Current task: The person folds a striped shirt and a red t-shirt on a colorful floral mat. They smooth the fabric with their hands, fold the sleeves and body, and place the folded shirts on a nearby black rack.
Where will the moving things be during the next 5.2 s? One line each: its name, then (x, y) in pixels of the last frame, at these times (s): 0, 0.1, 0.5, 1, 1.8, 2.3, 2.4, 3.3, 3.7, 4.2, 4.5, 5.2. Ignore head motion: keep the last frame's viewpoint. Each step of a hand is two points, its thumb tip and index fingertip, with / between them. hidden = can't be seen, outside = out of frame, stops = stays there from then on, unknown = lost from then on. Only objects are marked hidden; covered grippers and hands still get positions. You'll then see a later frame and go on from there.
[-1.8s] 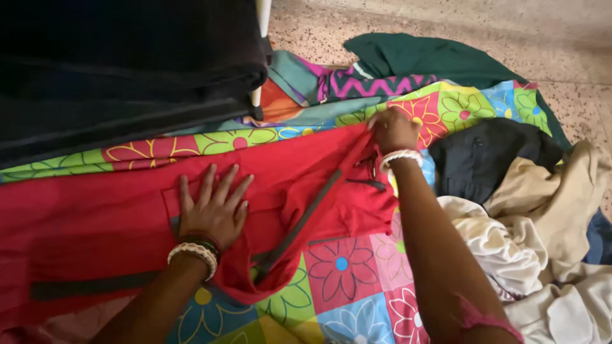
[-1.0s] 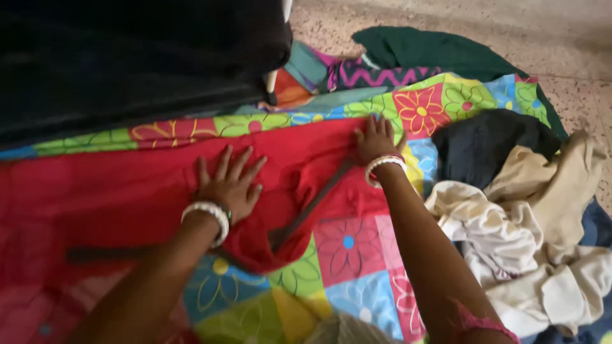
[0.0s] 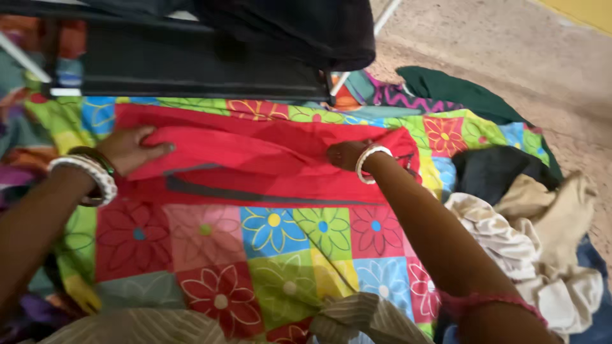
left hand: (171, 149)/(152, 128) (177, 152)/(154, 133) (133, 145)/(144, 142) (165, 167)/(159, 139) (179, 162)/(170, 154) (166, 146)/(159, 140) (158, 143)/(146, 129) (118, 102)/(107, 104) (138, 141)/(132, 111) (218, 178)/(227, 153) (213, 176)/(227, 152) (238, 168)/(238, 147)
right hand: (331, 166)/(330, 155) (331, 164)/(330, 155) (335, 151)/(332, 146) (279, 169)/(278, 157) (357, 155)/(351, 145) (362, 140)/(357, 132) (366, 135)/(352, 132) (284, 163)/(274, 139) (318, 177)/(309, 155) (331, 169)/(343, 159) (337, 161)/(342, 152) (342, 147)/(337, 139)

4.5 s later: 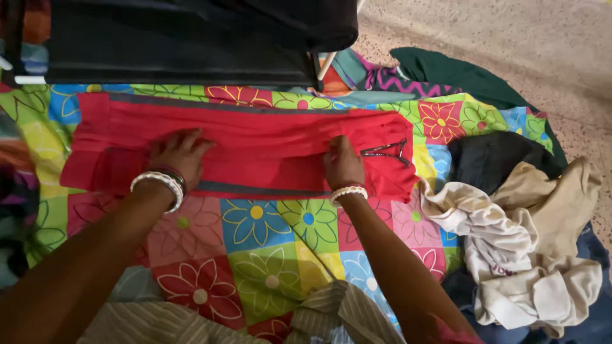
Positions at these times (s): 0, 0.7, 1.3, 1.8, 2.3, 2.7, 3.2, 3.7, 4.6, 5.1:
red shirt with grey stripes: (245, 151) (249, 154) (249, 154) (243, 153) (240, 152) (244, 150) (245, 158) (241, 157) (235, 161) (241, 155)
left hand: (199, 168)/(213, 143) (224, 160)/(225, 137) (232, 143)/(231, 122) (224, 115)/(219, 105) (214, 107)/(206, 102) (236, 137)/(237, 114) (204, 157)/(208, 130) (208, 153)/(202, 128) (167, 148)/(167, 126) (193, 142)/(189, 119)
right hand: (328, 153)/(333, 143) (333, 138)/(328, 129) (316, 114)/(316, 110) (259, 150)/(256, 122) (303, 143)/(319, 116) (298, 140)/(311, 113) (252, 160)/(253, 131) (251, 163)/(251, 134) (232, 158)/(232, 128) (297, 175)/(303, 146)

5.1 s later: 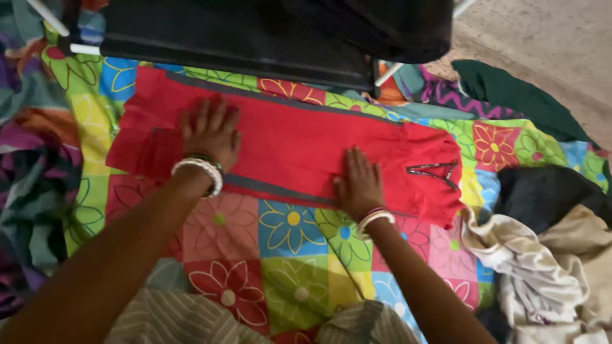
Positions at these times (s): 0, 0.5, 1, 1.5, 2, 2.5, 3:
red shirt with grey stripes: (285, 151) (276, 148) (276, 160) (274, 162) (291, 157) (296, 161) (298, 159)
left hand: (238, 132)/(237, 107) (326, 171)/(330, 146) (365, 200)/(376, 183) (364, 200)/(375, 183) (365, 166)/(371, 139) (353, 163)/(355, 135) (354, 162)/(357, 133)
right hand: (338, 179)/(349, 150) (392, 162)/(396, 149) (430, 138)/(425, 135) (438, 139)/(430, 135) (397, 148)/(406, 130) (383, 149)/(404, 130) (362, 157)/(379, 130)

